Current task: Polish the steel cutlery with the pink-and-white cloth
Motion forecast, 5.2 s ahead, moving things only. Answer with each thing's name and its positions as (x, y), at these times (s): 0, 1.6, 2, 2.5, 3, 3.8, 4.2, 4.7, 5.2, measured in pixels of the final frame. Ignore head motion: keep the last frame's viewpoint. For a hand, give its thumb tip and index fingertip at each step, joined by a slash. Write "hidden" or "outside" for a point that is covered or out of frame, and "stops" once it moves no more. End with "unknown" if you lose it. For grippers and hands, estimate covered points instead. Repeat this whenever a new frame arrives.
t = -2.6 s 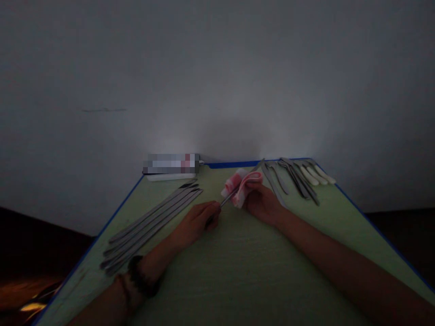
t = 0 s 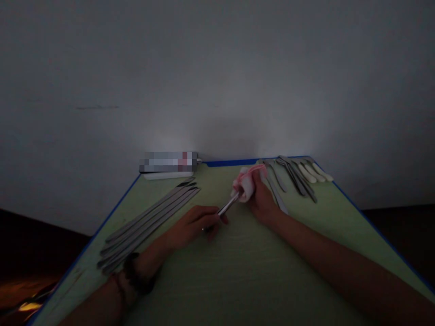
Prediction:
steel table knife: (239, 193) (242, 188) (244, 187) stops
pink-and-white cloth: (248, 182) (244, 183) (245, 182) (243, 184) (240, 187) stops
left hand: (220, 216)/(226, 226) (222, 210)/(227, 205) (223, 213)/(230, 202) (224, 213)/(224, 210) (227, 218)/(223, 222) (225, 215)/(221, 224) (225, 214)/(222, 220) (221, 215)/(227, 202) (227, 218)/(225, 223)
right hand: (255, 169)/(242, 180) (249, 172)/(239, 179) (251, 169)/(244, 176) (247, 173)/(240, 185) (241, 179)/(238, 194) (237, 186)/(235, 192) (238, 187)/(237, 186) (239, 184)/(238, 185) (238, 186)/(235, 186)

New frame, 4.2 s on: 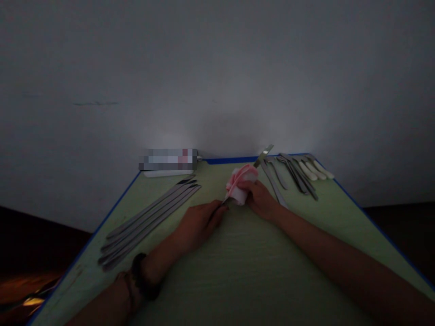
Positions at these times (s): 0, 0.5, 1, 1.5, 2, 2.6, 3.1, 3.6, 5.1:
steel table knife: (245, 179) (245, 180) (245, 182) (244, 181) (243, 178) (242, 176) (244, 176) (242, 176) (234, 191)
pink-and-white cloth: (241, 184) (241, 183) (240, 184) (236, 186) (234, 188) (233, 189) (235, 188) (233, 191) (237, 185)
left hand: (225, 211)/(222, 217) (222, 213)/(227, 200) (228, 215)/(225, 220) (226, 214)/(222, 224) (226, 212)/(223, 225) (227, 213)/(223, 225) (226, 212)/(222, 225) (228, 212)/(222, 221) (225, 219)/(221, 226)
right hand: (239, 184)/(238, 184) (240, 181)/(239, 182) (239, 184)/(235, 183) (234, 186)/(228, 186) (232, 188)/(227, 193) (226, 206)/(224, 197) (228, 197)/(228, 200) (226, 204)/(223, 204) (237, 180)/(228, 189)

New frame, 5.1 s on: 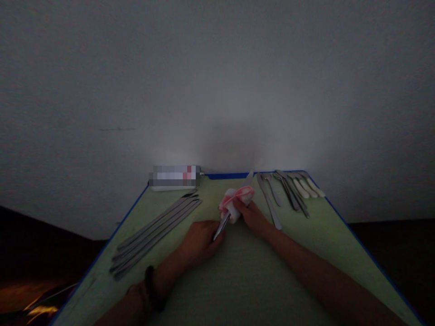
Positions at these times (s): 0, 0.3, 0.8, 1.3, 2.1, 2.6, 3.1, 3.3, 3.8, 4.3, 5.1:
steel table knife: (232, 207) (234, 202) (229, 197) (226, 202) (226, 204) (232, 204) (226, 204) (224, 203) (234, 202) (222, 193) (228, 205)
pink-and-white cloth: (235, 203) (237, 200) (229, 197) (228, 199) (225, 200) (240, 192) (232, 195) (225, 201) (241, 189) (233, 192) (237, 194)
left hand: (223, 233)/(219, 240) (220, 229)/(211, 246) (221, 225)/(213, 245) (220, 222)/(216, 241) (222, 226)/(220, 236) (218, 227)/(215, 239) (214, 221)/(218, 233) (210, 216)/(215, 231) (213, 223)/(220, 223) (209, 216)/(215, 218) (215, 221)/(222, 226)
right hand: (234, 199)/(227, 206) (244, 191)/(230, 199) (234, 188)/(224, 196) (228, 191)/(226, 204) (224, 196)/(224, 203) (242, 184)/(236, 190) (234, 190)/(231, 195) (224, 201)/(225, 206) (248, 182)/(242, 184) (241, 190)/(239, 184) (242, 181)/(236, 188)

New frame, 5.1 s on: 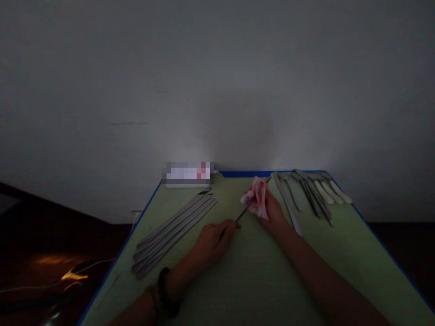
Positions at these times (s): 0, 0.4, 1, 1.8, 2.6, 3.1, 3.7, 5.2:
steel table knife: (246, 207) (254, 210) (247, 211) (242, 202) (241, 201) (242, 201) (237, 207) (235, 206)
pink-and-white cloth: (256, 197) (269, 193) (255, 203) (253, 194) (250, 194) (253, 192) (252, 196) (245, 198)
left hand: (234, 224)/(239, 228) (238, 233)/(241, 234) (236, 230)/(240, 232) (225, 217)/(230, 221) (222, 219)/(227, 220) (225, 218)/(231, 214) (227, 222)/(234, 211) (227, 220)/(234, 211)
right hand: (262, 184)/(256, 190) (276, 180)/(271, 182) (261, 185)/(256, 191) (261, 181)/(253, 183) (257, 181)/(250, 183) (258, 186)/(252, 188) (260, 182)/(252, 188) (252, 186)/(247, 197)

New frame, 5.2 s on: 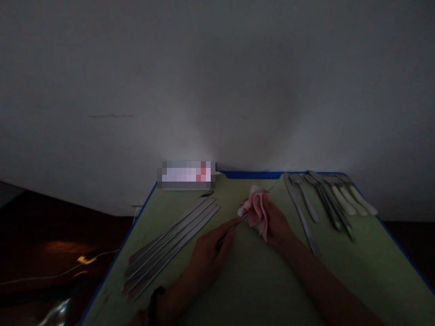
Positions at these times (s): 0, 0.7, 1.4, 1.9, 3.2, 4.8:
steel table knife: (242, 218) (248, 222) (297, 191) (302, 200) (249, 203) (252, 199)
pink-and-white cloth: (254, 210) (264, 207) (320, 181) (324, 176) (252, 176) hidden
left hand: (232, 234)/(239, 221) (236, 246)/(244, 228) (245, 239)/(244, 248) (271, 234)/(261, 246) (253, 231)/(254, 224) (257, 226)/(254, 221)
right hand: (263, 195)/(256, 208) (277, 189)/(266, 194) (334, 173)/(313, 167) (348, 161)/(325, 158) (252, 164)/(247, 172) unknown

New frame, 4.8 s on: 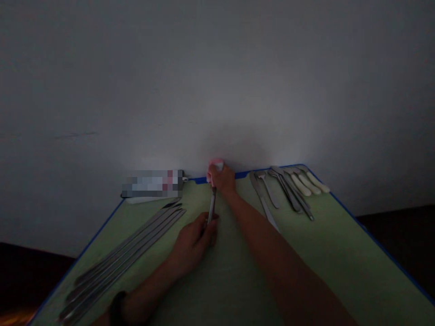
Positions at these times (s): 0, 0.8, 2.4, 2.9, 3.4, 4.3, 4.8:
pink-and-white cloth: hidden (217, 171) hidden (215, 192) (212, 194) (207, 199) (206, 199)
left hand: (216, 220)/(219, 219) (215, 219)/(218, 216) (200, 221)/(199, 237) (210, 234)/(207, 245) (207, 227)/(208, 223) (202, 223)/(204, 234) (205, 229)/(206, 228)

